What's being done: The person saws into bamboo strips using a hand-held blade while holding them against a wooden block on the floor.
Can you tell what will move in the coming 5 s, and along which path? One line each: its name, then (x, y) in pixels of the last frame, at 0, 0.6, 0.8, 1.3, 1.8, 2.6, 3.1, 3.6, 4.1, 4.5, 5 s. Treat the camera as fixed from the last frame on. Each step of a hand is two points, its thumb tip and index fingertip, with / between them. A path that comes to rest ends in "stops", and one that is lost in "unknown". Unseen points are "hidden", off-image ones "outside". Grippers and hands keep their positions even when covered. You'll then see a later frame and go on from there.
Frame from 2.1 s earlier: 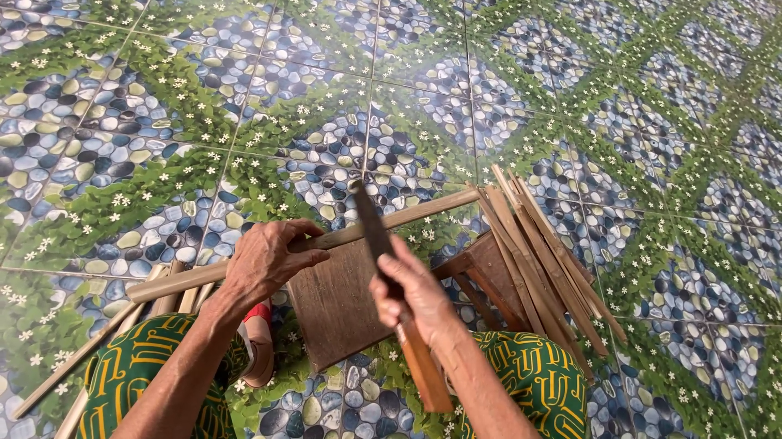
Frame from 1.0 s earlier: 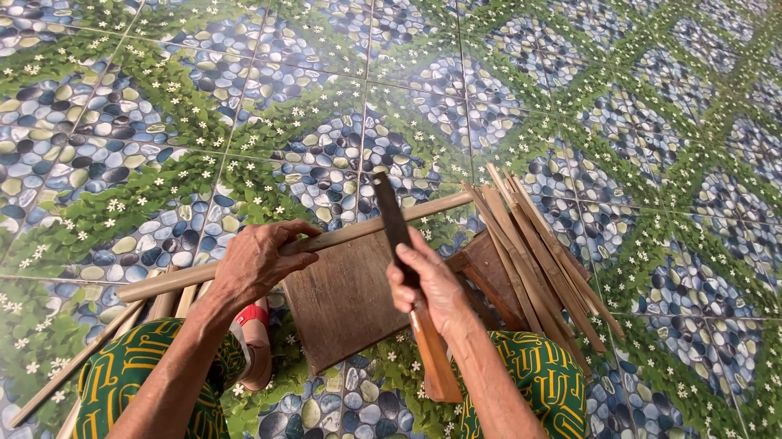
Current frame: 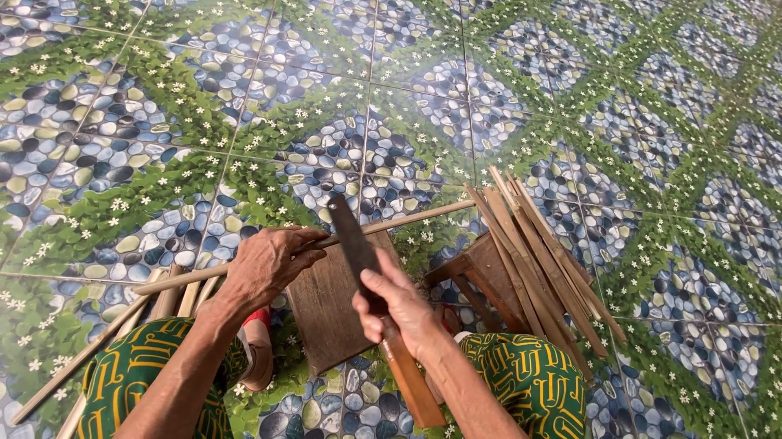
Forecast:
dark-bladed knife with wooden handle: (380, 309) (436, 279) (440, 280) (393, 298) (396, 297) (384, 304) (397, 300) (400, 297) (394, 300) (393, 297) (383, 302)
long bamboo strip: (307, 246) (302, 245) (300, 244) (311, 249) (332, 243) stops
right hand: (366, 273)/(371, 247) (431, 239)/(428, 220) (437, 238)/(432, 222) (383, 260)/(386, 238) (385, 259)/(388, 236) (372, 266)/(374, 241) (386, 257)/(393, 236) (390, 252)/(396, 231) (381, 262)/(382, 238) (380, 261)/(383, 237) (367, 268)/(370, 240)

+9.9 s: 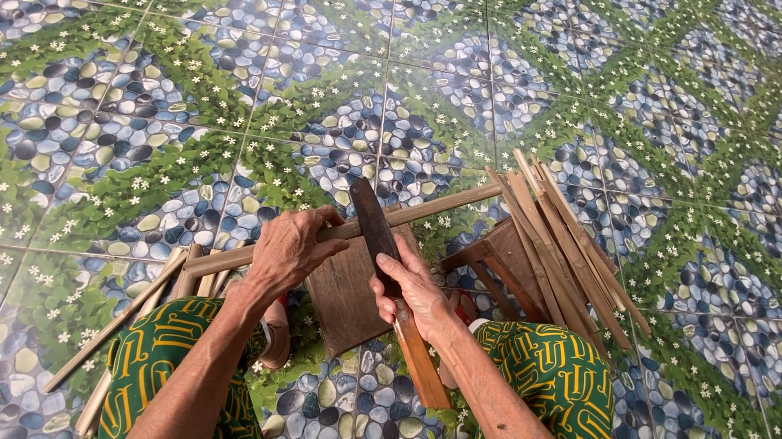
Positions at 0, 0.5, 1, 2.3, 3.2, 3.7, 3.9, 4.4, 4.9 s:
dark-bladed knife with wooden handle: (395, 293) (396, 291) (396, 292) (408, 283) (400, 293) (398, 295) (427, 281) (441, 277) (425, 280)
long bamboo strip: (345, 229) (346, 229) (346, 230) (346, 225) (336, 233) (346, 229) (346, 230) (389, 221) (403, 217)
right hand: (380, 259)/(391, 234) (380, 256)/(393, 233) (379, 256)/(392, 235) (397, 248)/(396, 225) (391, 250)/(386, 237) (380, 257)/(386, 235) (421, 237)/(422, 223) (438, 231)/(441, 224) (412, 241)/(419, 220)

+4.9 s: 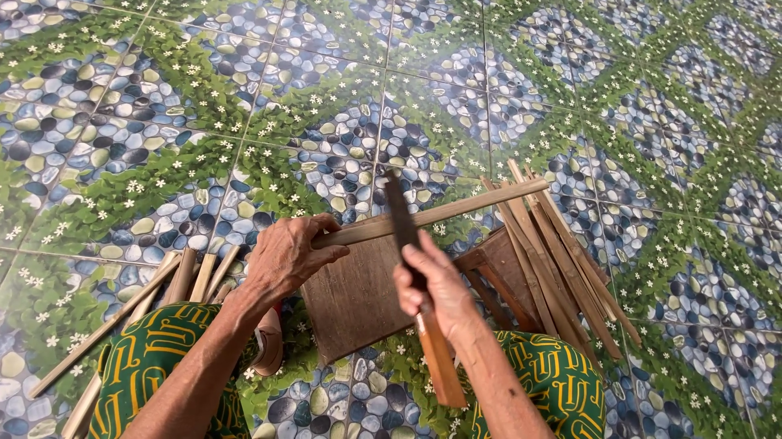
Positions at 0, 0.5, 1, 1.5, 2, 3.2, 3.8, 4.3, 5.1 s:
dark-bladed knife with wooden handle: (419, 288) (415, 295) (424, 290) (408, 300) (404, 302) (401, 295) (405, 299) (427, 289) (413, 301)
left hand: (343, 251)/(338, 235) (346, 252)/(339, 237) (344, 251)/(339, 237) (344, 250)/(340, 236) (346, 251)/(343, 239) (341, 252)/(340, 238) (342, 253)/(339, 239) (351, 267)/(346, 240) (343, 248)/(338, 245)
right hand: (407, 249)/(415, 228) (401, 251)/(399, 236) (408, 250)/(398, 251) (389, 261)/(386, 265) (386, 263)/(384, 262) (385, 257)/(380, 265) (388, 259)/(379, 265) (417, 242)/(412, 241) (400, 254)/(410, 240)

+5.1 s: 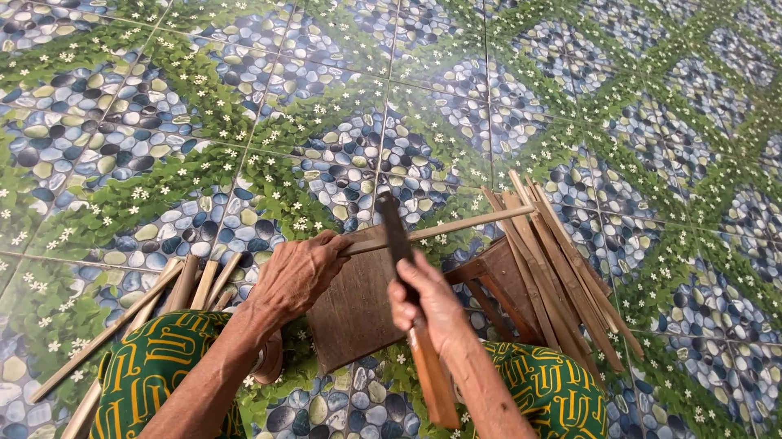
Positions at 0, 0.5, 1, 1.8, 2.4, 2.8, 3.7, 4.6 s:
dark-bladed knife with wooden handle: (414, 310) (417, 305) (410, 305) (421, 301) (396, 306) (415, 293) (418, 293) (428, 291)
long bamboo strip: (395, 240) (397, 236) (392, 233) (400, 238) (403, 229) (413, 223) (397, 229) (389, 231)
left hand: (345, 256)/(340, 253) (338, 251)/(337, 257) (343, 251)/(331, 261) (349, 265)/(348, 249) (359, 255)/(357, 256) (357, 256)/(352, 253) (351, 255)/(344, 253) (349, 249)/(340, 253)
right hand: (402, 262)/(412, 249) (406, 260)/(402, 253) (402, 261)/(391, 252) (406, 258)/(414, 236) (380, 276)/(386, 241) (402, 263)/(408, 236) (407, 261)/(419, 234) (421, 253)/(431, 232)

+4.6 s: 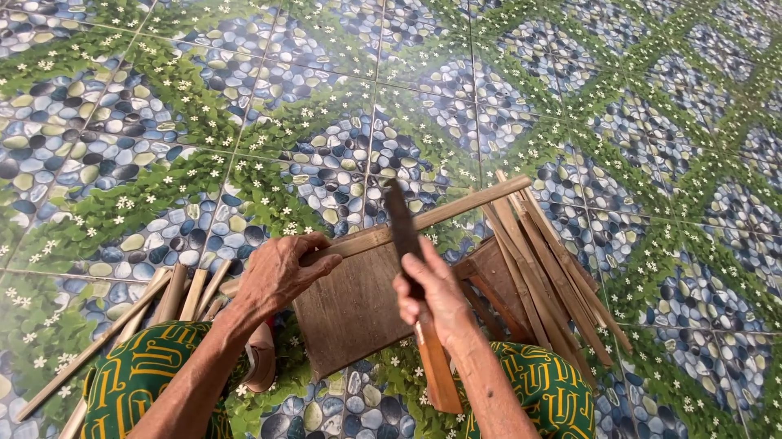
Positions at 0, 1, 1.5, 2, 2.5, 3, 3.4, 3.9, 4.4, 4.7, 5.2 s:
dark-bladed knife with wooden handle: (418, 295) (408, 291) (402, 294) (405, 290) (428, 286) (421, 295) (395, 305) (409, 303) (425, 297) (424, 296) (451, 288)
long bamboo strip: (378, 237) (382, 227) (375, 219) (377, 224) (371, 220) (373, 232) (362, 234) (358, 236) (352, 240) (352, 239) (341, 243)
left hand: (337, 256)/(329, 260) (332, 254)/(327, 258) (326, 247)/(321, 255) (330, 250)/(323, 257) (328, 247)/(319, 247) (333, 255)/(320, 256) (340, 252)/(331, 243) (338, 253)/(330, 249) (333, 257)/(325, 247) (331, 256)/(323, 246) (319, 261)/(313, 248)
right hand: (410, 258)/(420, 235) (398, 263)/(414, 210) (391, 265)/(406, 215) (393, 260)/(400, 215) (422, 247)/(432, 206) (414, 258)/(420, 229) (387, 267)/(392, 234) (396, 271)/(401, 234) (418, 255)/(422, 229) (414, 254)/(417, 229) (449, 244)/(451, 226)

